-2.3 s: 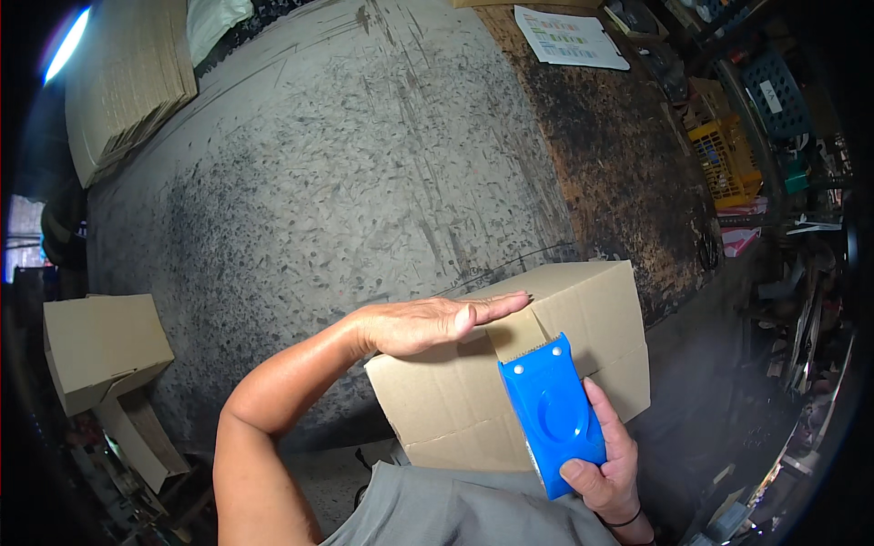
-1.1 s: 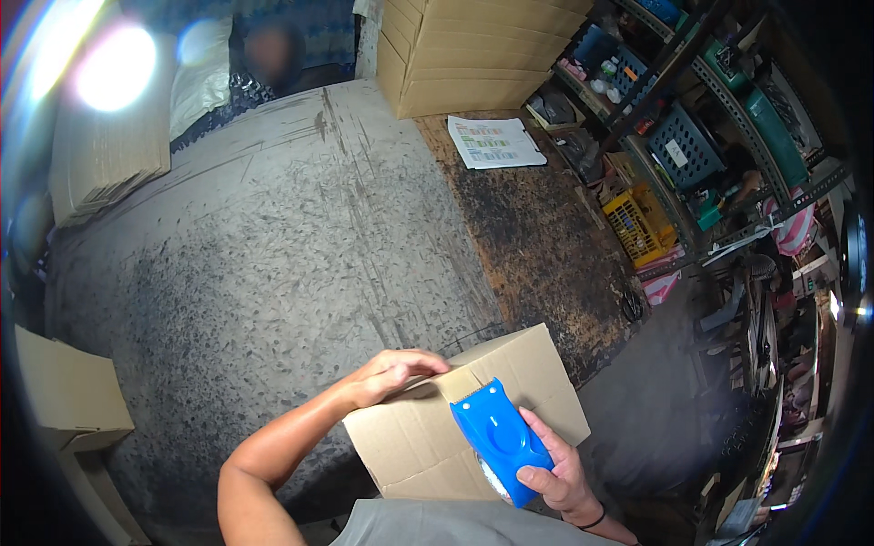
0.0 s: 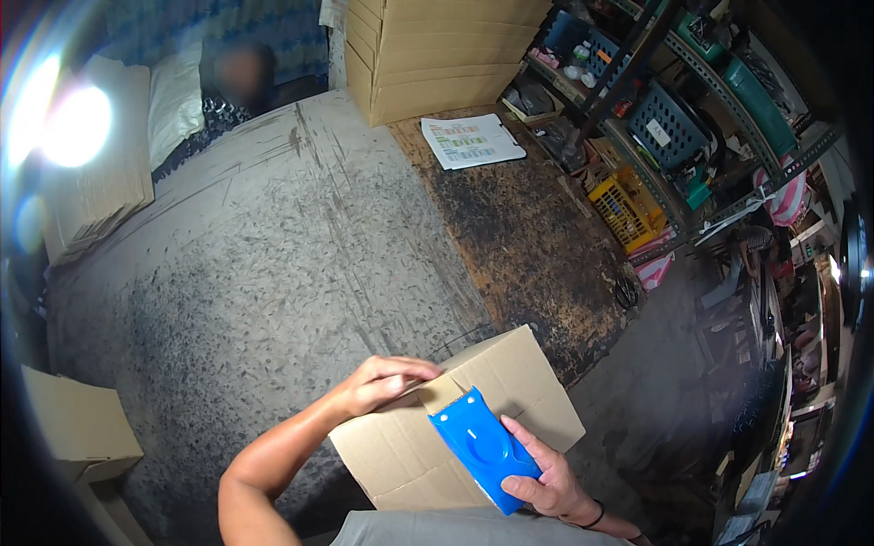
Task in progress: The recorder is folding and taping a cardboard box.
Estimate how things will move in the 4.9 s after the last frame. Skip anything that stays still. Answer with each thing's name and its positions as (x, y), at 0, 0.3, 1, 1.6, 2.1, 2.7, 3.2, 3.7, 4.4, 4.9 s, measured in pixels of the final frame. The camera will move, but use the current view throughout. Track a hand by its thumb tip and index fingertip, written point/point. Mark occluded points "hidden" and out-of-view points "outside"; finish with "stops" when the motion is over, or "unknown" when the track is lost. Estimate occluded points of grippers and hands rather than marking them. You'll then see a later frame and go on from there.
left hand: (403, 383)/(432, 381) (370, 395)/(399, 391) (364, 395)/(388, 397) (358, 478)/(343, 481) (339, 461)/(348, 473) (344, 464)/(352, 465) (347, 461)/(355, 469) (352, 461)/(361, 464) (353, 461)/(360, 472) (357, 456)/(371, 465)
right hand: (502, 482)/(505, 421) (500, 485)/(503, 423) (499, 485)/(502, 423) (532, 438)/(520, 381) (544, 351)/(539, 351) (538, 348)/(528, 347) (541, 346)/(531, 354) (536, 343)/(529, 352) (555, 333)/(535, 356) (545, 336)/(538, 347)

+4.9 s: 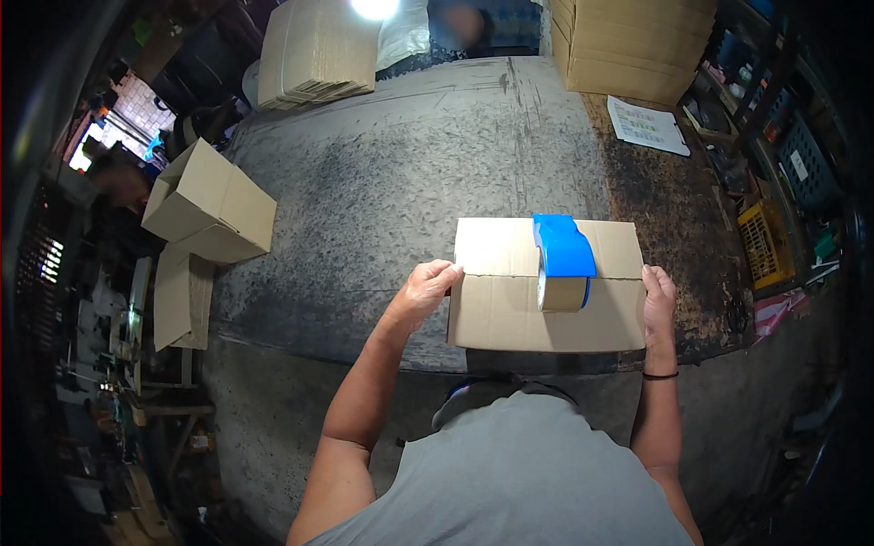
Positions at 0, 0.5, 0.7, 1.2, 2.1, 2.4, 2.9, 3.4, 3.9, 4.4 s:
blue tape dispenser: (564, 259) (564, 259) (564, 259) (555, 257) (547, 409) (546, 404) (548, 418) (547, 398) (545, 388) (541, 395)
left hand: (460, 262)/(464, 283) (501, 327)/(509, 276) (511, 370)/(516, 281) (523, 361)/(519, 279) (525, 340)/(523, 264) (523, 335)/(520, 271) (519, 336)/(515, 272) (521, 334)/(518, 270) (520, 274)/(492, 272) (563, 269)/(559, 211)
right hand: (646, 266)/(637, 275) (634, 269)/(638, 275) (648, 271)/(652, 273) (550, 249)/(571, 234) (536, 434)/(576, 390) (537, 427)/(572, 387) (541, 442)/(577, 398) (541, 417)/(573, 381) (540, 411)/(569, 374) (535, 420)/(563, 384)

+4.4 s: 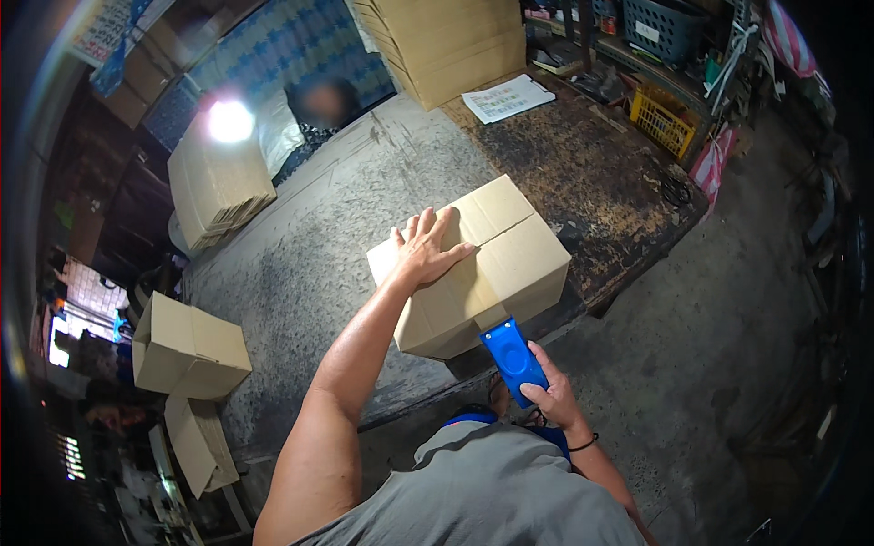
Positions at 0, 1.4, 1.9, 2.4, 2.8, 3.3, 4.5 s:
blue tape dispenser: (515, 362) (516, 374) (508, 355) (514, 364) (574, 362) (607, 331) (603, 251)
left hand: (473, 251)/(447, 210) (486, 310)/(472, 259) (492, 307)/(467, 254) unknown
right hand: (525, 386)/(532, 343) (525, 403)/(535, 357) (508, 373)/(523, 334) (515, 383)/(527, 344) (564, 383)/(579, 355) (587, 360)/(621, 328) (558, 327)/(587, 306)

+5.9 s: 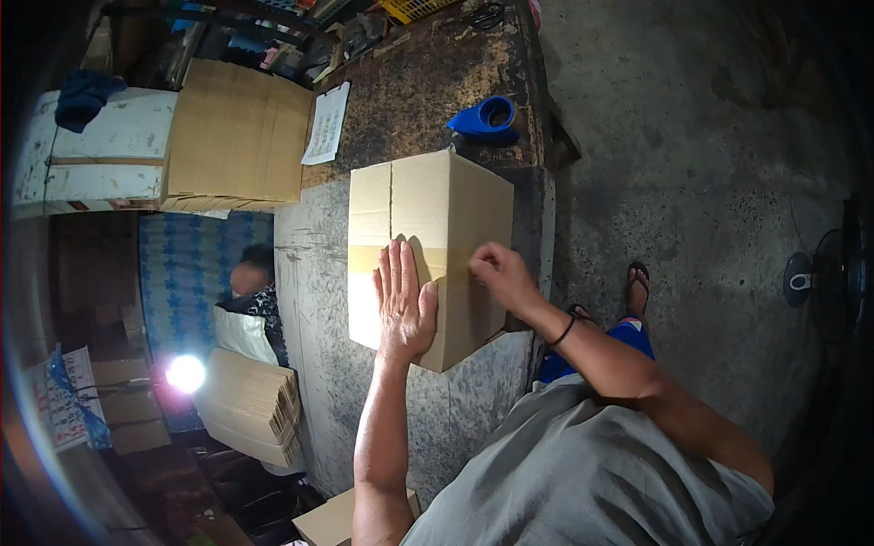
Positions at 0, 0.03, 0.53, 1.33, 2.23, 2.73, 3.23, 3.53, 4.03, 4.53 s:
taped cardboard box: hidden hidden (431, 256) (431, 256) (429, 257) (430, 255) (431, 254) (418, 258) (417, 260) (408, 262)
right hand: (469, 262)/(470, 265) (464, 262)/(465, 263) (471, 261)/(471, 264) (479, 239)/(480, 242) (465, 274)/(464, 271) (464, 272)/(469, 275) (485, 264)/(486, 268) (451, 208)/(454, 170) (426, 212)/(416, 179) (439, 199)/(423, 170)

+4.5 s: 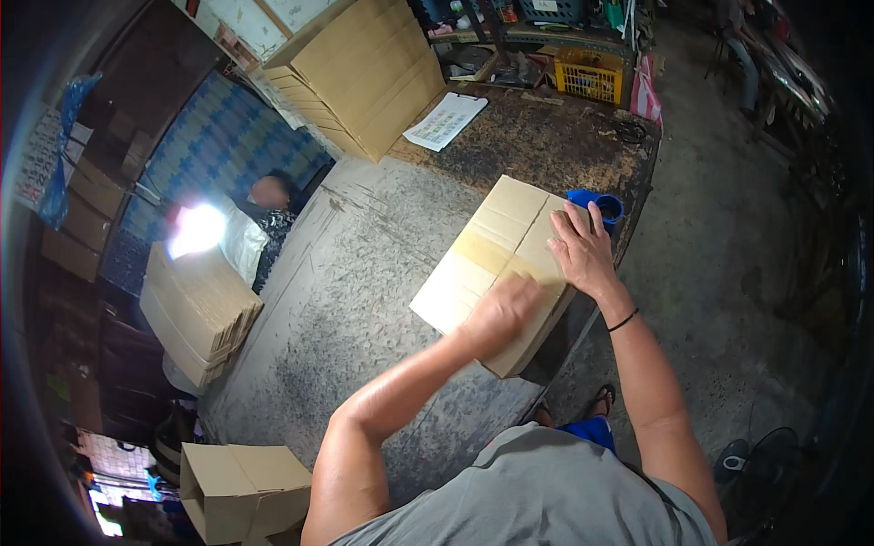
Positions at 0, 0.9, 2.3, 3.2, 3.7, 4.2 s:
blue tape dispenser: (598, 206) (598, 206) (599, 181) (606, 342) stops
left hand: (521, 307)/(535, 290) (498, 238)/(480, 248) (614, 259)/(589, 250) (600, 350)/(577, 345) (605, 355)/(576, 359) (610, 352)/(574, 366)
right hand: (554, 243)/(556, 214) (560, 242)/(563, 213) (610, 203)/(599, 156) (628, 316)/(597, 304) (593, 292)/(587, 290) (605, 301)/(593, 292)

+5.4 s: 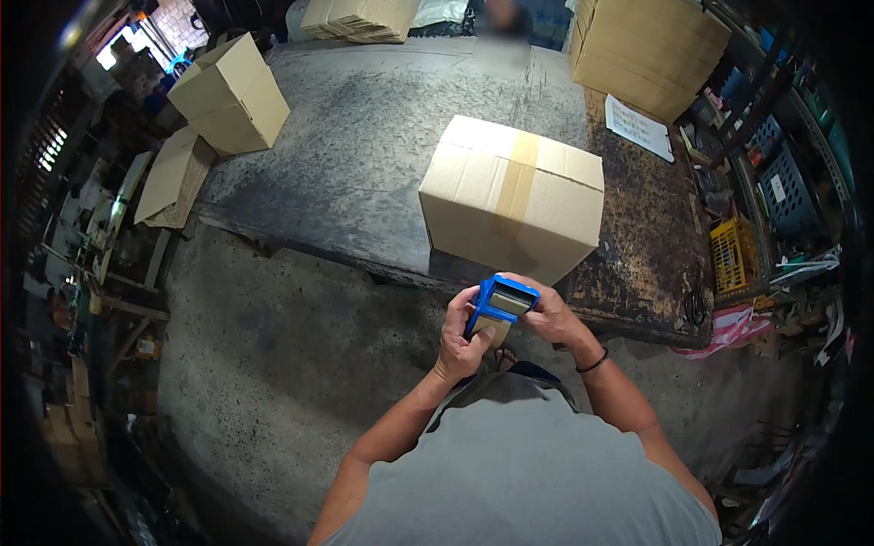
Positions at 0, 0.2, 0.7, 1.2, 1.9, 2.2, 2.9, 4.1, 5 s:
blue tape dispenser: (497, 306) (486, 302) (478, 296) (483, 307) (483, 308) (467, 313) (543, 308) (617, 194) (649, 184)
left hand: (487, 328)/(473, 292) (477, 327)/(467, 294) (466, 325)/(454, 289) (469, 332)/(462, 293) (470, 335)/(463, 296) (461, 332)/(455, 290) (493, 304)/(499, 271) (441, 167)/(435, 173) (448, 171)/(444, 159)
right hand: (521, 309)/(501, 277) (540, 285)/(526, 276) (502, 306)/(502, 303) (493, 314)/(501, 309) (498, 321)/(501, 312) (505, 316)/(497, 308) (595, 326)/(566, 264) (592, 220)/(600, 229) (639, 197)/(653, 196)

